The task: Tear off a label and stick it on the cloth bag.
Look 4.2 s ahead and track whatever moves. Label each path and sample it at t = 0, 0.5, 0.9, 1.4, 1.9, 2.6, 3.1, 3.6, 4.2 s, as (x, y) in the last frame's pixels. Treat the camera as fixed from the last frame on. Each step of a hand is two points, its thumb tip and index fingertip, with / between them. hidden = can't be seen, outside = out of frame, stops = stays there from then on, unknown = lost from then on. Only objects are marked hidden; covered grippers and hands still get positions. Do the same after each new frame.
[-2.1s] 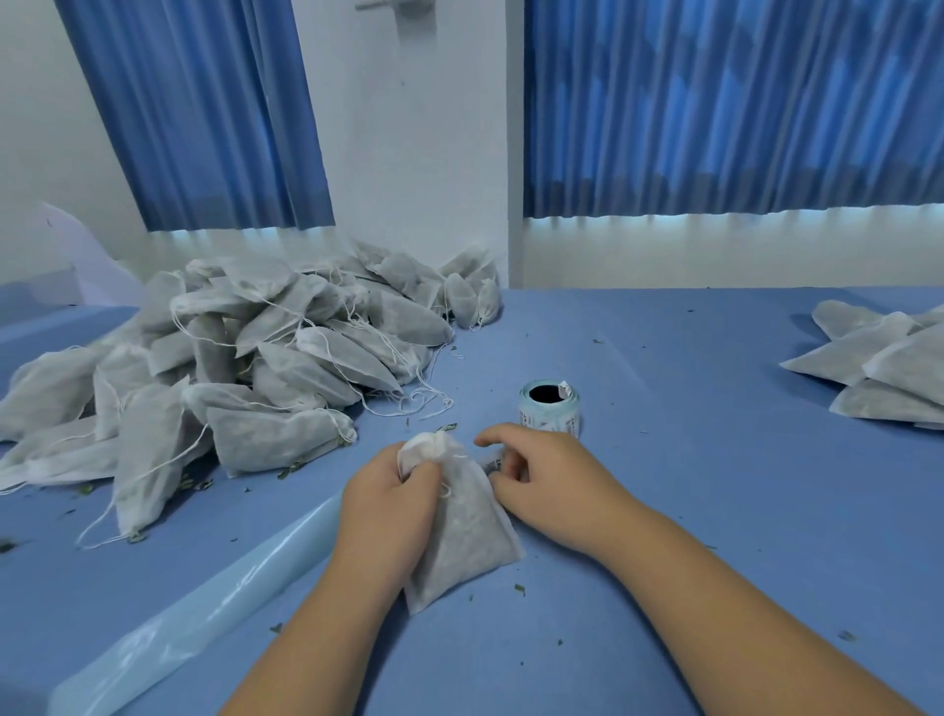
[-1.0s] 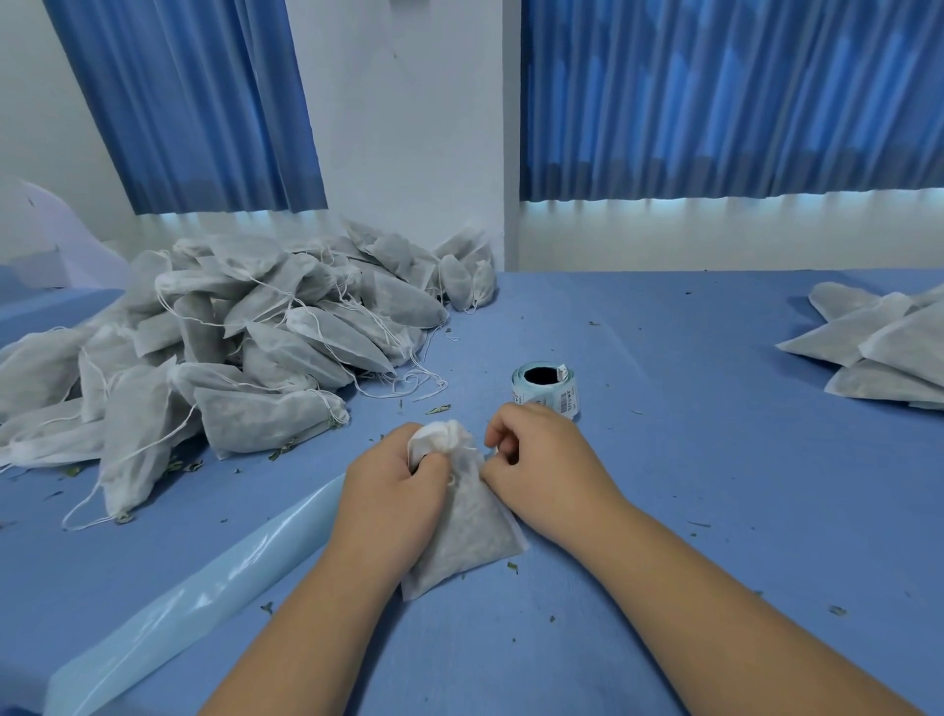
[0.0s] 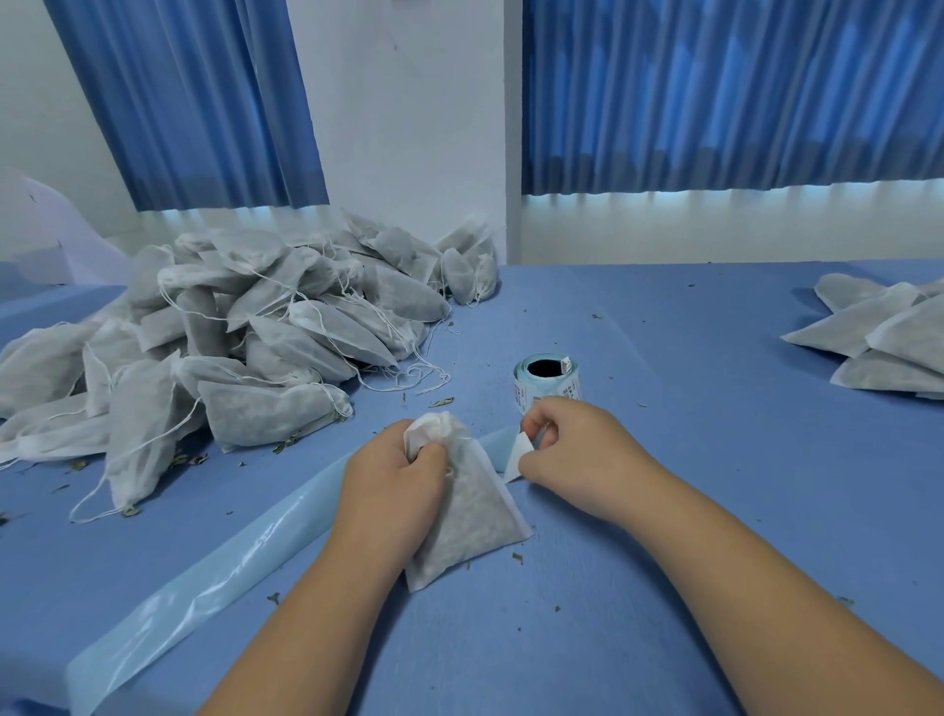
white cloth drawstring bag: (468, 505) (467, 505) (469, 510) (469, 508) (465, 504) (598, 462) (669, 474) (668, 470) (672, 463)
white barcode label: (518, 456) (532, 460) (518, 452) (529, 460) (574, 435) (684, 360) (697, 345) (696, 352) (686, 408)
left hand: (418, 450)/(421, 463) (420, 448)/(415, 467) (426, 450)/(421, 466) (426, 450)/(426, 465) (428, 449)/(429, 467) (597, 431)/(603, 423) (690, 428)/(678, 431) (673, 449)/(689, 431) (678, 434)/(702, 413)
right hand: (524, 460)/(518, 443) (541, 462)/(530, 447) (524, 459)/(509, 438) (528, 458)/(491, 424) (582, 432)/(552, 410) (694, 386)/(661, 343) (713, 378)/(681, 334) (712, 380)/(695, 359) (707, 403)/(682, 405)

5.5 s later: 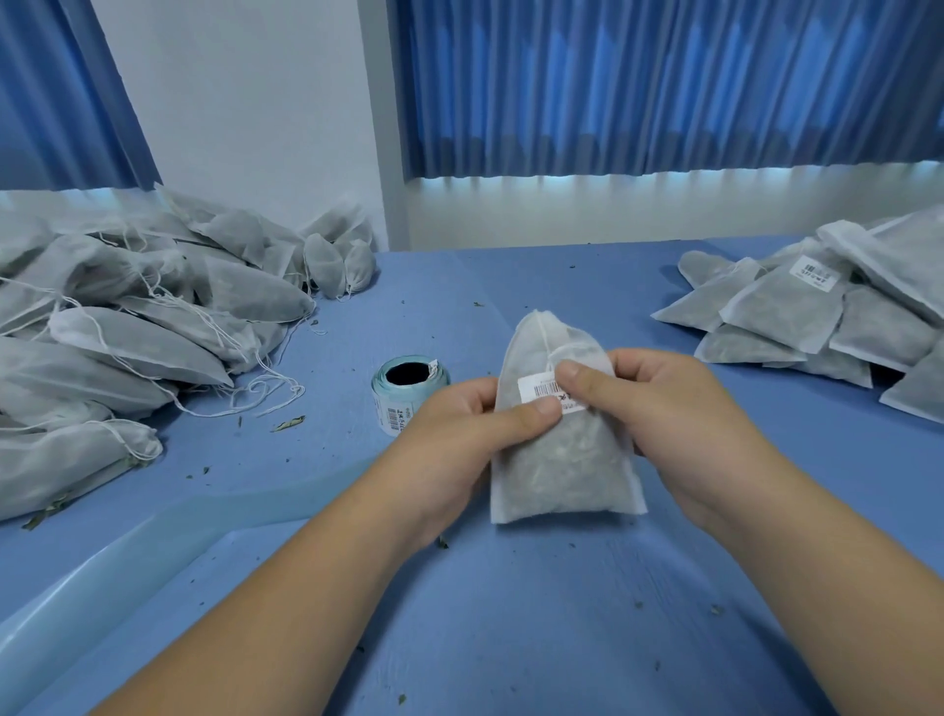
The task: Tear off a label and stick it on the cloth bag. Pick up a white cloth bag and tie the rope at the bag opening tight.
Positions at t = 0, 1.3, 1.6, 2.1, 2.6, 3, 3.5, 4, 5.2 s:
white cloth drawstring bag: (563, 435) (645, 341) (913, 302) outside hidden hidden hidden hidden hidden
white cloth drawstring bag: (140, 347) (140, 347) (140, 347) (140, 347) (140, 347) (140, 347) (99, 327) (279, 249) (574, 281)
white barcode label: (549, 391) (636, 306) (920, 265) outside hidden hidden hidden hidden hidden
left hand: (552, 407)/(562, 404) (611, 300)/(638, 319) (781, 316)/(788, 336) (769, 289)/(784, 292) (473, 320)/(485, 321) (219, 398)/(240, 396) (149, 375)/(174, 349) (260, 197)/(258, 243) (544, 353)/(563, 363)
right hand: (553, 369)/(549, 386) (685, 363)/(671, 357) outside (933, 285)/(934, 280) (548, 318)/(542, 313) (423, 406)/(394, 398) (428, 399)/(399, 394) (437, 373)/(415, 365) (620, 290)/(606, 306)

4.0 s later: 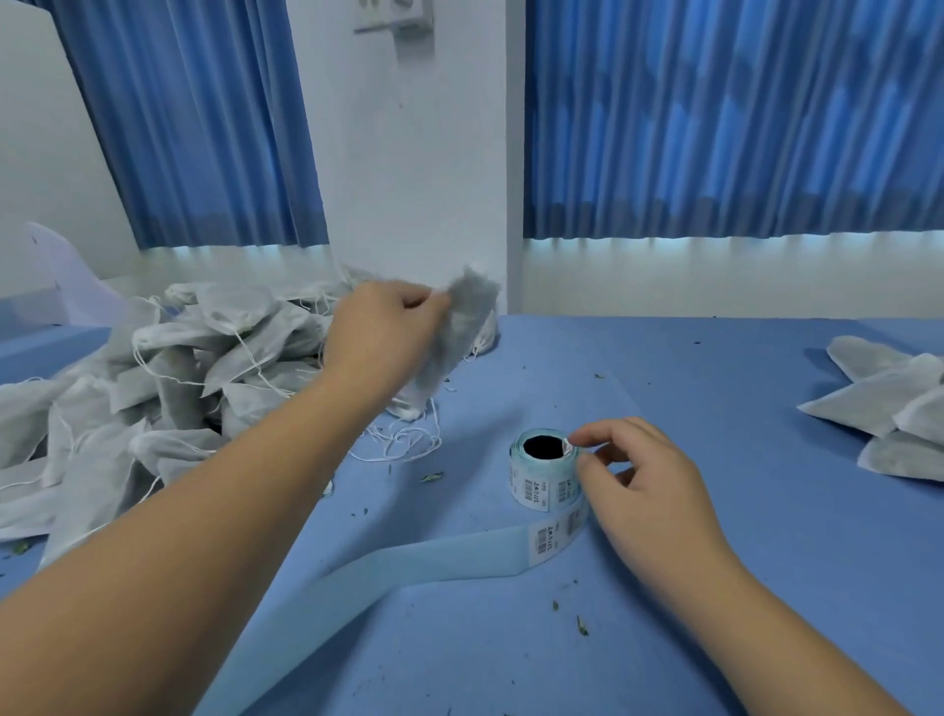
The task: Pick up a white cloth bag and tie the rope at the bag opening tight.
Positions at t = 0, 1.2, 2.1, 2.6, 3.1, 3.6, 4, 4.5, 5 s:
white cloth drawstring bag: (450, 332) (722, 378) (625, 482) (720, 531) (671, 543) (671, 601) (678, 623) (671, 628) (665, 637)
left hand: (444, 292)/(434, 326) (688, 448)/(710, 461) (796, 509)/(761, 480) (768, 527)/(769, 550) (700, 425)/(744, 442) (732, 466)/(732, 489) (697, 475)/(698, 488) (711, 484)/(709, 497) (738, 509)/(729, 514)
right hand: (581, 456)/(565, 449) (776, 392)/(759, 406) (732, 528)/(751, 541) (783, 496)/(785, 501) (719, 455)/(717, 483) (717, 460)/(723, 495) (746, 441)/(752, 465) (709, 483)/(716, 498) (753, 501)/(736, 512)

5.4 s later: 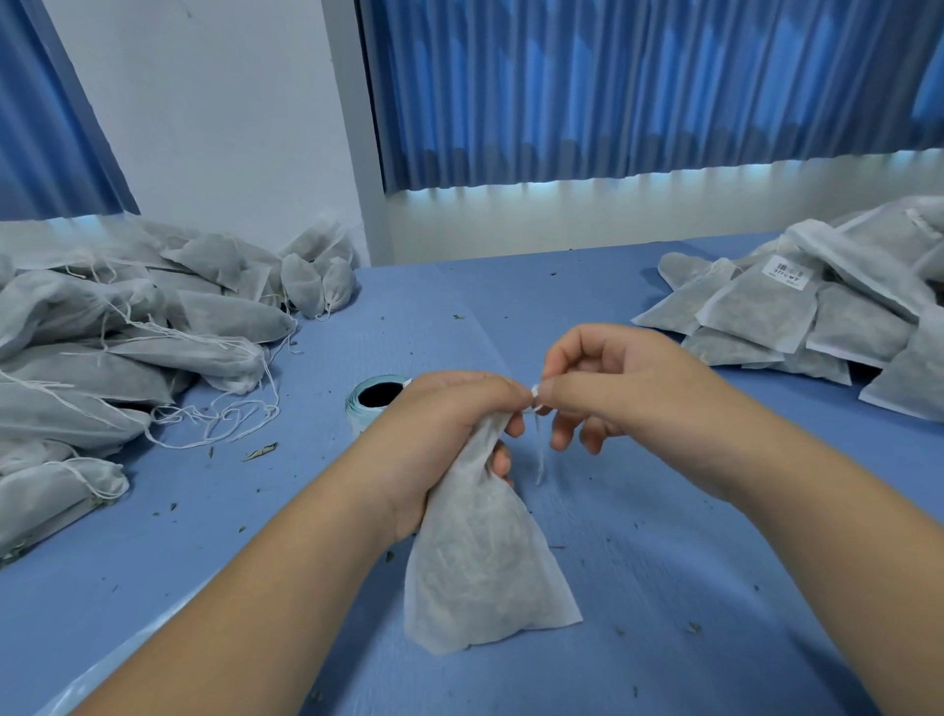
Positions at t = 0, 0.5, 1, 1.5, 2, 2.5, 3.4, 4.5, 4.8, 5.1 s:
white cloth drawstring bag: (484, 554) (489, 548) (493, 552) (479, 565) (485, 558) (483, 558) (498, 557) (492, 539) (502, 550) (508, 545)
left hand: (536, 401)/(532, 420) (528, 386)/(529, 411) (520, 371)/(529, 389) (523, 391)/(530, 413) (526, 378)/(536, 389) (521, 377)/(533, 401) (532, 387)/(526, 413) (501, 370)/(507, 396) (511, 380)/(516, 406) (522, 375)/(524, 396)
right hand: (534, 396)/(543, 391) (530, 391)/(522, 395) (532, 385)/(526, 401) (538, 394)/(530, 401) (541, 395)/(531, 406) (535, 389)/(530, 380) (533, 384)/(535, 388) (566, 380)/(580, 387) (558, 352)/(568, 383) (592, 332)/(629, 340)

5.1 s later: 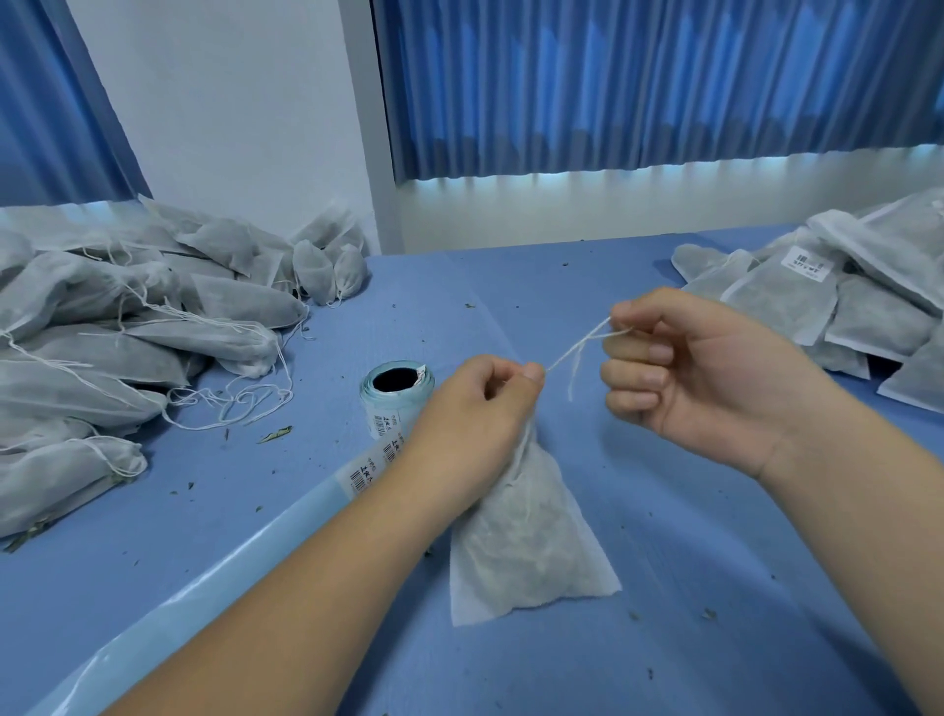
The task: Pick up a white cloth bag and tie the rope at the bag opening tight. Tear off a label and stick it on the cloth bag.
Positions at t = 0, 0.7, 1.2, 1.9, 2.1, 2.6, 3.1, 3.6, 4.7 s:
white cloth drawstring bag: (524, 528) (578, 464) (545, 440) (355, 528) (301, 547) (280, 575) (294, 582) stops
left hand: (538, 361)/(540, 383) (578, 379)/(547, 415) (545, 357)/(540, 387) (315, 472)/(310, 502) (258, 487)/(252, 521) (232, 508)/(222, 540) (250, 517)/(259, 519) (245, 514)/(249, 528) (244, 515)/(244, 536)
right hand: (613, 317)/(650, 326) (586, 310)/(613, 315) (560, 394)/(530, 398) (506, 440)/(472, 425) (433, 443)/(401, 422) (344, 493)/(318, 472) (338, 491)/(347, 488) (372, 481)/(359, 458) (397, 482)/(358, 462)

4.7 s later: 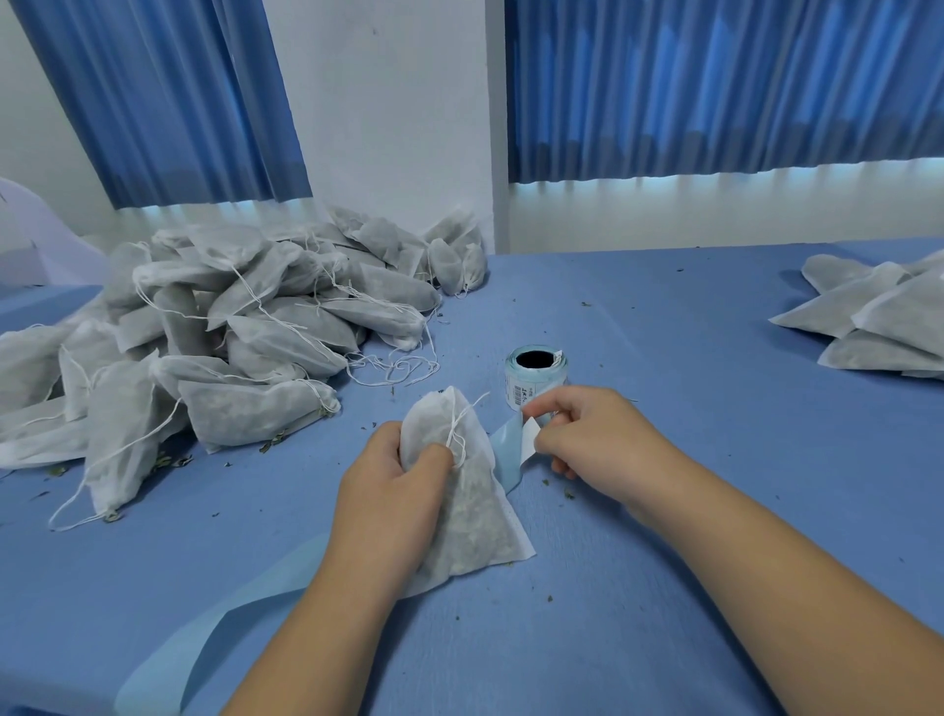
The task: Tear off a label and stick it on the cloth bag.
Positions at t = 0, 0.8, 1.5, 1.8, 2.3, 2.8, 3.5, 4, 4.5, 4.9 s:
white cloth drawstring bag: (468, 499) (467, 500) (469, 482) (577, 432) (669, 436) (688, 452) (673, 443) (656, 435) (660, 425) (678, 432)
white barcode label: (529, 438) (549, 451) (575, 414) (658, 379) (740, 310) (696, 338) (671, 382) (664, 386) (669, 377) (673, 380)
left hand: (436, 443)/(437, 458) (434, 446)/(438, 453) (445, 430)/(449, 432) (569, 383)/(572, 370) (673, 386)/(672, 392) (698, 408)/(693, 407) (682, 404)/(693, 412) (661, 399)/(692, 396) (662, 363)/(682, 383) (692, 382)/(685, 379)
right hand: (544, 439)/(517, 418) (564, 430)/(537, 431) (593, 411)/(555, 397) (684, 389)/(633, 380) (766, 332)/(729, 327) (714, 352)/(695, 348) (708, 386)/(675, 385) (714, 401)/(667, 387) (656, 394)/(697, 373) (691, 371)/(678, 387)

